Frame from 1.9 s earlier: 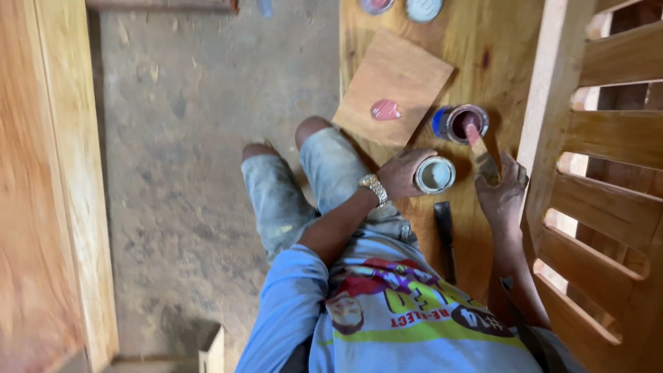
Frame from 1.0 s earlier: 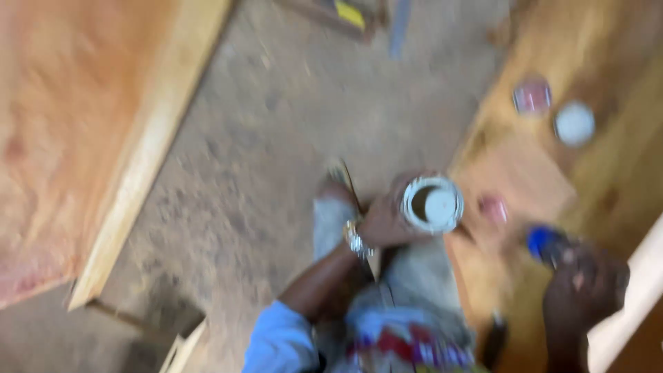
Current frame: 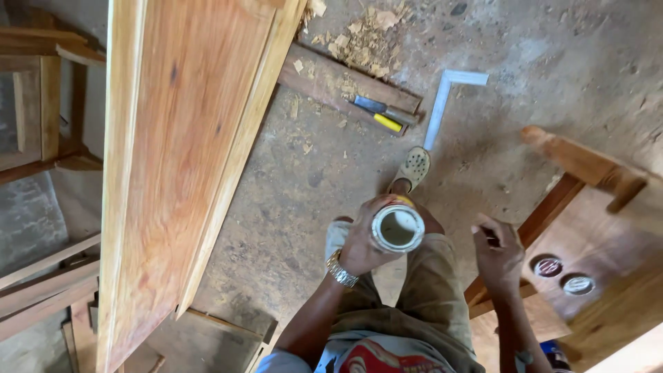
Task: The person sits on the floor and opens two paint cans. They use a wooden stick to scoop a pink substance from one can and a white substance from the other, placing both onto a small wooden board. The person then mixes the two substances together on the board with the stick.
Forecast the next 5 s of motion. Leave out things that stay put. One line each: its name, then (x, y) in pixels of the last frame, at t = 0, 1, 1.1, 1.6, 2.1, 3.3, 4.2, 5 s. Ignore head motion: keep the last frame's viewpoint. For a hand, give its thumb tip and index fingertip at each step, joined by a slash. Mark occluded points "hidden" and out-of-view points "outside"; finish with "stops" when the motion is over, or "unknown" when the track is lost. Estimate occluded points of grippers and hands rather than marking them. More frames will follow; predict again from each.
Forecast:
yellow and black can of white paste: (397, 226) outside outside outside outside (463, 209) (453, 324) (452, 339)
short flat pale wood scrap: hidden outside outside outside outside (495, 310) outside (467, 356)
left hand: (407, 250)/(388, 195) outside outside outside outside (439, 232)/(490, 185) (437, 333)/(474, 307) (440, 347)/(462, 331)
right hand: (477, 229)/(483, 219) outside outside outside outside (506, 319)/(508, 315) outside (471, 352)/(466, 346)

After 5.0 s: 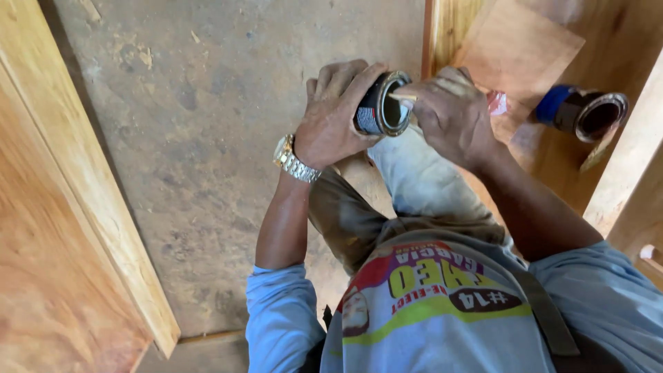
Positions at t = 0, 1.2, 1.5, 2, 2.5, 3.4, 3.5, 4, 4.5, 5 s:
yellow and black can of white paste: (381, 105) (522, 160) (509, 149) (514, 143) (515, 139) (509, 125) (506, 123) (493, 118) (466, 113) (447, 131)
short flat pale wood scrap: (405, 97) (510, 150) (504, 142) (546, 137) (571, 138) outside outside outside outside (549, 116)
left hand: (379, 139)/(381, 67) (482, 179)/(520, 125) (475, 173)/(503, 114) (489, 167)/(505, 108) (498, 161)/(504, 103) (502, 146)/(501, 90) (502, 146)/(498, 88) (488, 142)/(482, 85) (465, 130)/(452, 85) (453, 146)/(426, 102)
right hand: (419, 104)/(402, 92) (518, 144)/(510, 143) (518, 136)/(511, 135) (558, 129)/(551, 128) (598, 122)/(588, 122) outside outside outside outside (575, 111)/(581, 113)

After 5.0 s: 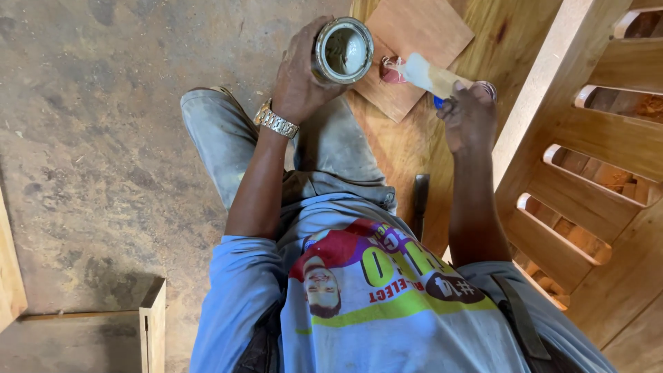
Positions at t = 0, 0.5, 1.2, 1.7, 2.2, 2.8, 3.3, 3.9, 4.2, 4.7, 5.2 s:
yellow and black can of white paste: (342, 52) (339, 63) (346, 39) outside outside outside outside hidden hidden hidden hidden
short flat pale wood scrap: (437, 79) (422, 78) (405, 88) (406, 91) (407, 94) (404, 89) (406, 85) (403, 78) (406, 83) (407, 84) (404, 90)
left hand: (352, 85)/(327, 18) (351, 91)/(323, 31) (361, 77)/(329, 8) outside outside outside (346, 101)/(343, 85) (362, 121)/(364, 107) (368, 137)/(370, 108) (377, 129)/(376, 115) (401, 111)/(390, 119)
right hand: (460, 84)/(464, 88) (436, 89)/(439, 81) (400, 118)/(410, 108) (400, 121)/(412, 108) (403, 122)/(415, 111) (403, 114)/(416, 100) (408, 109)/(417, 93) (401, 101)/(409, 87) (415, 106)/(417, 96) (416, 108)/(419, 97) (413, 112)/(406, 111)

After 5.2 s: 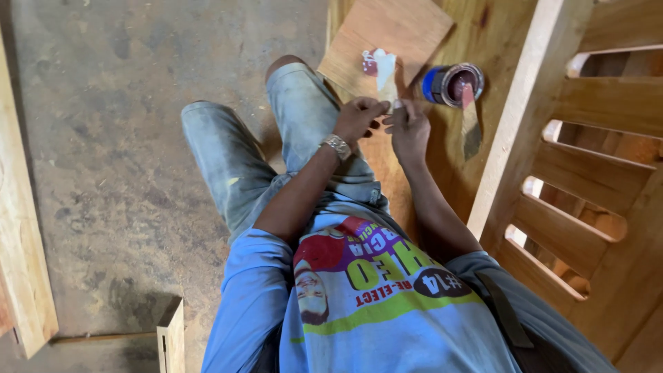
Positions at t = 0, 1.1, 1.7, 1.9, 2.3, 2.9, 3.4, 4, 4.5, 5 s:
wooden stick with pink tip and dark end: (470, 122) (425, 126) (388, 125) (388, 117) (396, 113) (397, 111) (391, 104) (406, 103) (399, 110) (387, 107)
short flat pale wood scrap: (387, 82) (369, 86) (365, 89) (362, 91) (361, 90) (363, 89) (371, 86) (359, 68) (355, 77) (351, 83)
left hand: (388, 104)/(377, 113) (360, 92)/(361, 100) (357, 97)/(357, 107) (355, 97)/(355, 106) (355, 95)/(353, 105) (356, 93)/(353, 105) (366, 94)/(362, 102) (350, 77)/(346, 77) (347, 86)/(345, 92) (349, 86)/(345, 99)
right hand: (397, 102)/(392, 103) (421, 134)/(426, 123) (392, 135)/(394, 129) (393, 128)/(394, 128) (402, 125)/(403, 129) (405, 120)/(407, 122) (397, 115)/(402, 116) (406, 117)/(414, 101) (395, 129)/(407, 106) (394, 120)/(395, 109)

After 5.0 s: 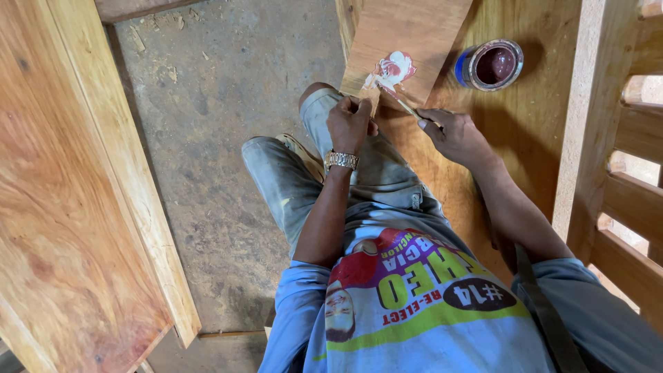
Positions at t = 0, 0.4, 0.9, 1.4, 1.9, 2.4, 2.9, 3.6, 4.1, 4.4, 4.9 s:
wooden stick with pink tip and dark end: (410, 110) (413, 101) (429, 99) (420, 107) (409, 106) (419, 102) (414, 99) (417, 97) (427, 106) (435, 104) (412, 101)
short flat pale wood scrap: (370, 94) (368, 85) (379, 84) (374, 91) (368, 90) (373, 83) (365, 78) (363, 81) (367, 74) (364, 78) (361, 74)
left hand: (367, 98)/(367, 111) (364, 98)/(360, 107) (366, 106)/(367, 90) (366, 111)/(357, 96) (361, 103)/(356, 94) (362, 100)/(361, 94) (356, 99)/(353, 95) (352, 102)/(352, 99) (356, 94)/(356, 95) (352, 96)/(353, 94) (343, 95)/(337, 87)
right hand: (420, 121)/(420, 109) (430, 118)/(425, 111) (432, 118)/(440, 97) (421, 124)/(424, 105) (418, 118)/(419, 103) (436, 121)/(431, 108) (424, 122)/(426, 107) (426, 116)/(427, 95) (429, 115)/(429, 102) (438, 116)/(440, 95) (417, 118)/(417, 96)

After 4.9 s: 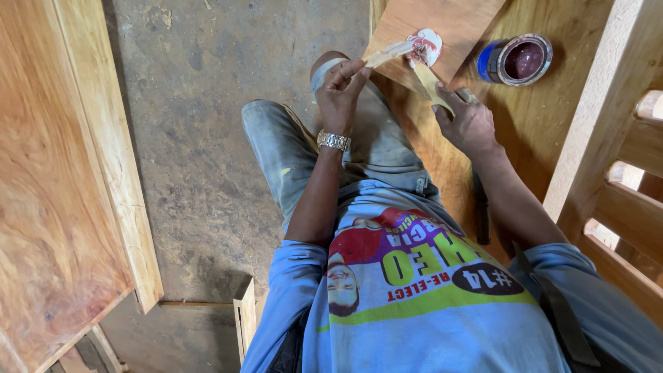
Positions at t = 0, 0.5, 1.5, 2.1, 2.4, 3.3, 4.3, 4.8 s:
wooden stick with pink tip and dark end: (434, 90) (452, 112) (428, 101) (430, 97) (430, 95) (433, 92) (442, 97) (444, 89)
short flat pale wood scrap: (387, 54) (386, 56) (392, 70) (393, 71) (393, 70) (394, 74) (396, 77) (384, 73)
left hand: (365, 73)/(359, 64) (373, 77)/(365, 77) (388, 85)/(387, 90) (388, 84)/(387, 94) (388, 82)/(387, 92) (391, 86)/(386, 90) (382, 103)/(392, 80) (375, 85)/(376, 91)
right hand: (436, 109)/(440, 86) (447, 123)/(457, 102) (434, 115)/(435, 102) (441, 108)/(443, 99) (440, 103)/(443, 94) (441, 103)/(443, 93) (449, 108)/(453, 98) (452, 102)/(453, 91)

